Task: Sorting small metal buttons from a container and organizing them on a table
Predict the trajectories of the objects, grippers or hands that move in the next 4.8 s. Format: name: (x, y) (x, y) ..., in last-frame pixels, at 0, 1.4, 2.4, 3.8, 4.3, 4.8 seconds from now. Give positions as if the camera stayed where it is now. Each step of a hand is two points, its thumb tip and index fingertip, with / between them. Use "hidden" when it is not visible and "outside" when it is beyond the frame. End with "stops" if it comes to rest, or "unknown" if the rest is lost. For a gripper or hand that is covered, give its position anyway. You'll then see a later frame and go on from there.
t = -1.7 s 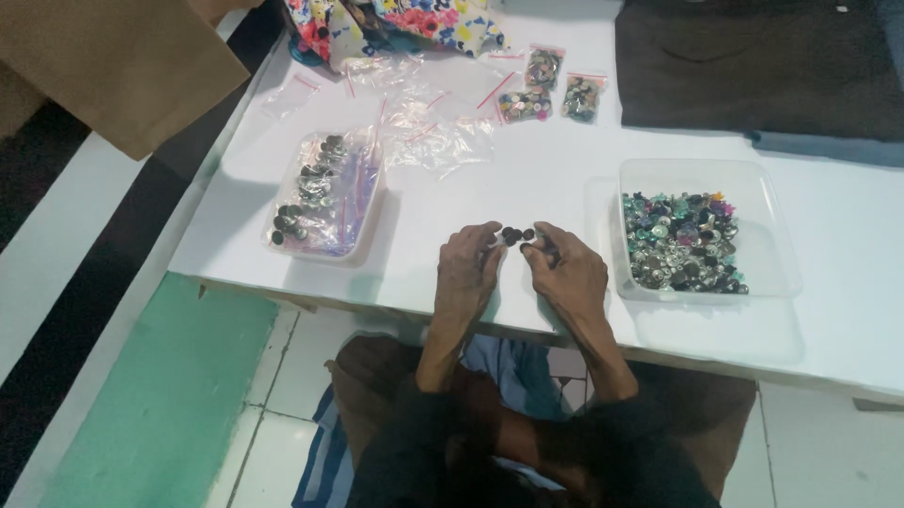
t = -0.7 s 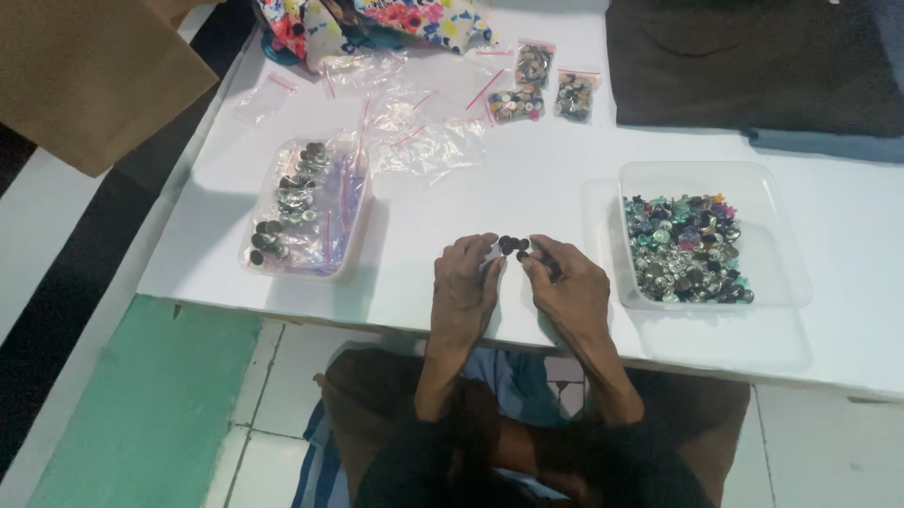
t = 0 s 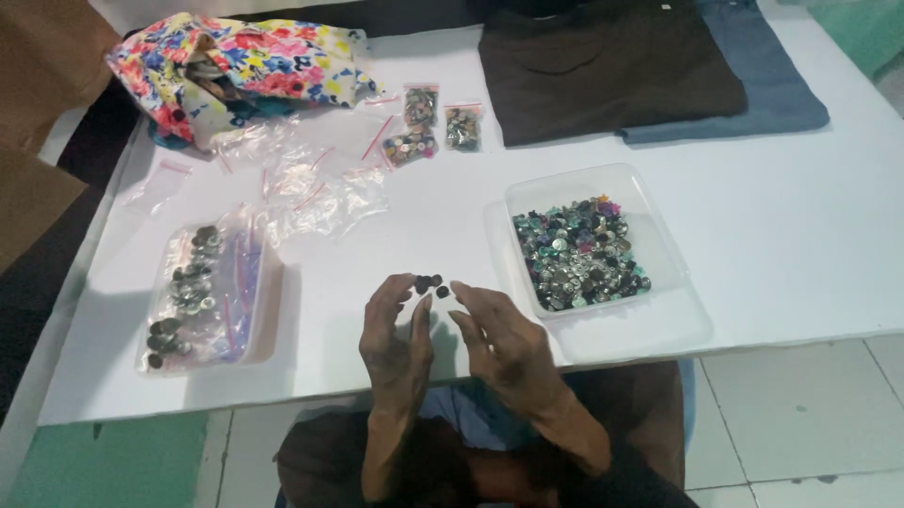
left hand: (422, 301)/(413, 280) (555, 246)/(564, 219) (561, 257)/(563, 259) (571, 239)/(579, 233) (582, 242)/(589, 237) (571, 246)/(568, 230)
right hand: (457, 316)/(453, 286) (593, 275)/(587, 260) (590, 251)/(585, 249) (626, 265)/(618, 255) (605, 235)/(592, 226) (586, 255)/(577, 221)

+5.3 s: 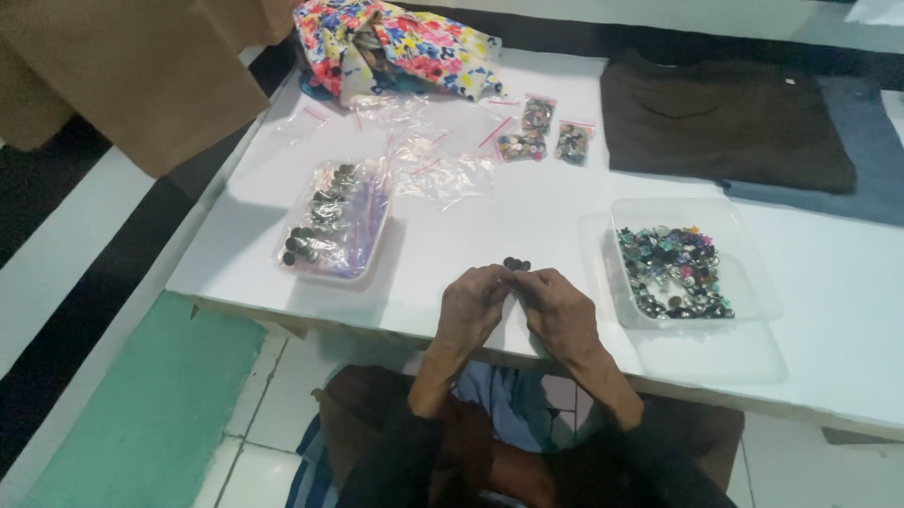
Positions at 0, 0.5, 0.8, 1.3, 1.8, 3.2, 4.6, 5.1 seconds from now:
left hand: (509, 286)/(515, 280) (503, 287)/(505, 270) (499, 284)/(494, 258) (502, 289)/(498, 260) (500, 282)/(496, 253) (507, 278)/(507, 256) (634, 253)/(654, 240) (657, 246)/(674, 223)
right hand: (526, 295)/(515, 276) (517, 285)/(524, 258) (517, 283)/(527, 254) (525, 276)/(534, 253) (507, 279)/(519, 249) (521, 279)/(522, 269) (678, 262)/(672, 258) (687, 239)/(677, 219)

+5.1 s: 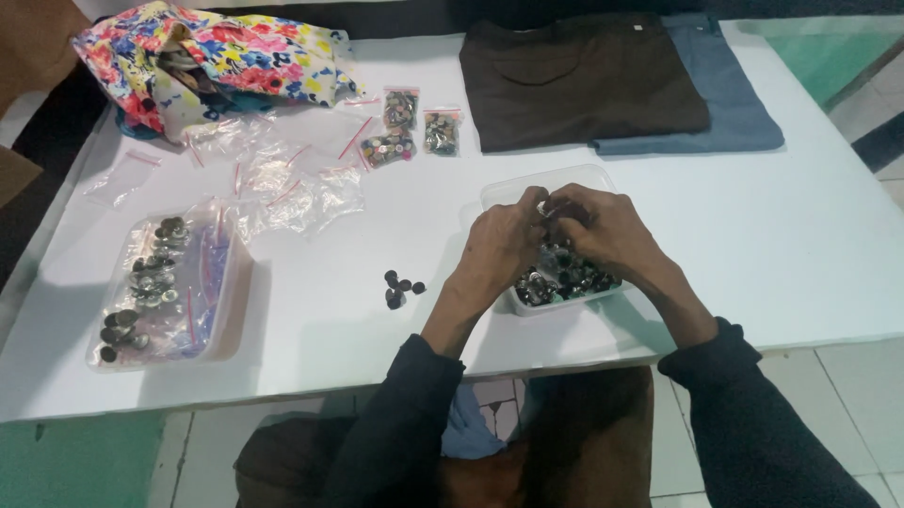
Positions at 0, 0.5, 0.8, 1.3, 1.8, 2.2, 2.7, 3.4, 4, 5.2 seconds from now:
small clear zip bag with red seal: hidden hidden hidden hidden hidden (318, 217) (289, 223) (319, 265) (436, 292) (412, 280)
left hand: (534, 233)/(544, 206) (450, 270)/(454, 257) (385, 318)/(367, 274) (403, 314)/(387, 271) (286, 283)/(280, 250) (289, 267)/(278, 242) (287, 210)/(282, 204) (312, 267)/(317, 255) (401, 316)/(377, 305) (394, 317)/(401, 287)
right hand: (558, 221)/(545, 201) (467, 272)/(450, 265) (422, 313)/(406, 293) (409, 302)/(405, 271) (334, 271)/(319, 250) (320, 236)/(319, 233) (291, 246)/(294, 234) (359, 268)/(323, 253) (429, 282)/(435, 283) (438, 300)/(420, 305)

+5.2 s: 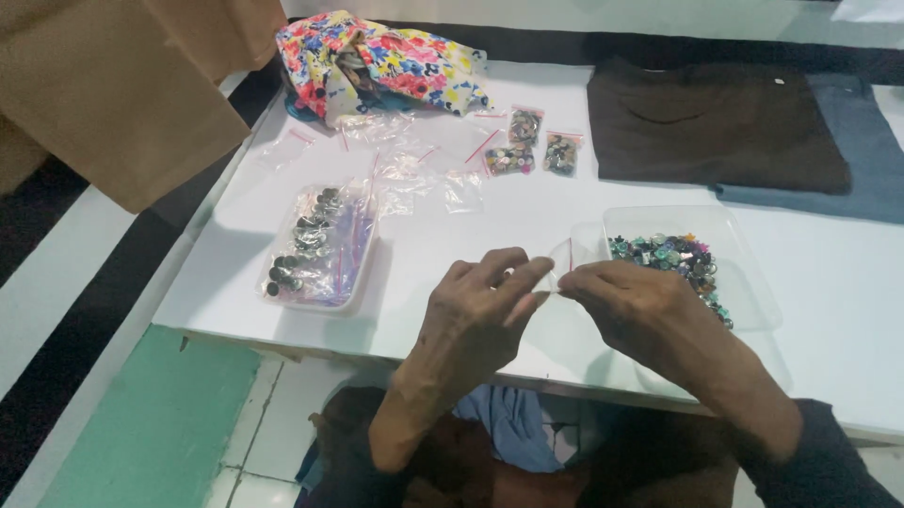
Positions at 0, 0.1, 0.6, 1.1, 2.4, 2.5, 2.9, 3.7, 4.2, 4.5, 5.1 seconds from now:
small clear zip bag with red seal: (559, 265) (561, 266) (539, 327) (514, 331) (492, 294) (497, 294) (493, 295) (472, 288) (474, 288) (478, 293) (462, 290)
left hand: (539, 294)/(553, 268) (541, 300)/(562, 273) (533, 347)/(531, 336) (503, 312)/(504, 315) (478, 278)/(483, 277) (484, 277)/(489, 275) (487, 276)/(489, 274) (463, 278)/(466, 274) (463, 281)/(466, 276) (468, 280)/(473, 277) (454, 279)/(457, 275)
right hand: (575, 289)/(558, 290) (578, 293)/(560, 298) (572, 357)/(539, 334) (532, 317)/(518, 313) (539, 281)/(532, 265) (521, 277)/(517, 261) (505, 272)/(499, 254) (521, 291)/(514, 281) (526, 291)/(521, 282) (516, 276)/(511, 264) (527, 285)/(507, 266)

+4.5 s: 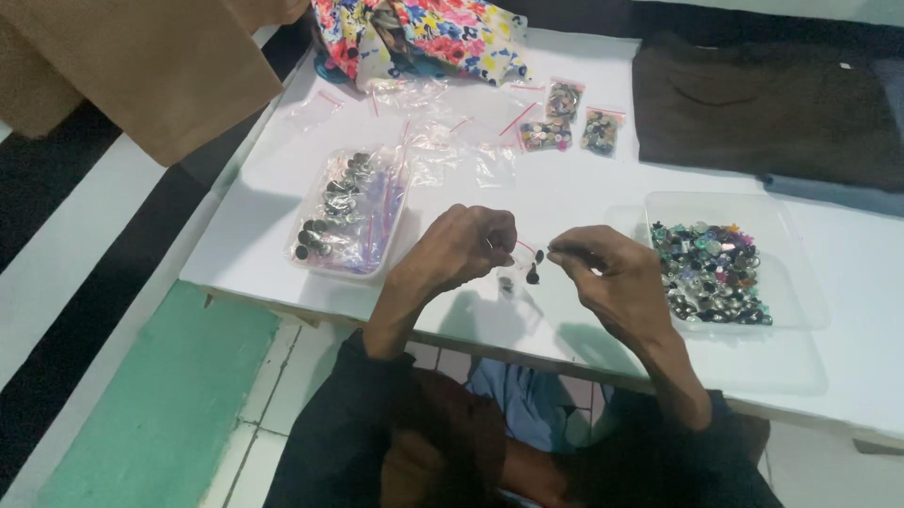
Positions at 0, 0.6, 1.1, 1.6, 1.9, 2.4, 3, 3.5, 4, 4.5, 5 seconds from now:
small cluster of black metal buttons: (534, 270) (532, 269) (531, 272) (531, 274) (492, 275) (497, 273) (495, 262) (488, 271) (496, 280) (454, 273) (327, 222)
small clear zip bag with red seal: (511, 271) (495, 268) (507, 268) (501, 262) (497, 264) (501, 261) (500, 251) (494, 258) (500, 264) (467, 248) (338, 207)
left hand: (502, 258)/(508, 255) (488, 255)/(492, 251) (500, 256)/(508, 251) (495, 251)/(494, 243) (490, 255)/(492, 245) (501, 253)/(498, 245) (508, 231)/(500, 226) (501, 229)/(494, 224) (504, 247)/(496, 236) (449, 244)/(449, 230) (328, 199)/(342, 190)
right hand: (555, 256)/(551, 244) (560, 267)/(541, 246) (547, 232)/(543, 215) (537, 257)/(537, 237) (539, 278)/(525, 265) (520, 234)/(521, 209) (514, 238)/(515, 195) (513, 226)/(511, 221) (512, 225)/(510, 222) (500, 215)/(500, 211) (378, 221)/(384, 180)

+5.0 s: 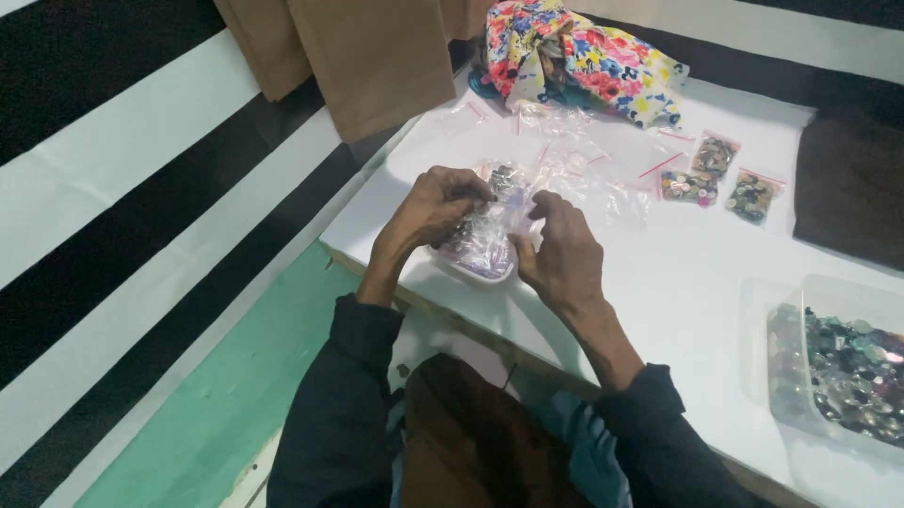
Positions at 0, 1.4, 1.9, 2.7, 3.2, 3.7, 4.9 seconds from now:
handful of mixed shiny buttons: hidden hidden hidden hidden (880, 362) (895, 365) (874, 332)
left hand: (477, 205)/(491, 200) (540, 205)/(546, 183) (858, 371)/(902, 349) (818, 348)/(816, 352) (824, 346)/(829, 350) (819, 346)/(873, 325) (810, 332)/(848, 316)
right hand: (514, 236)/(535, 200) (597, 257)/(606, 230) outside/(890, 330) (882, 372)/(877, 355) (885, 360)/(858, 339) (890, 390)/(858, 335) (869, 345)/(860, 308)

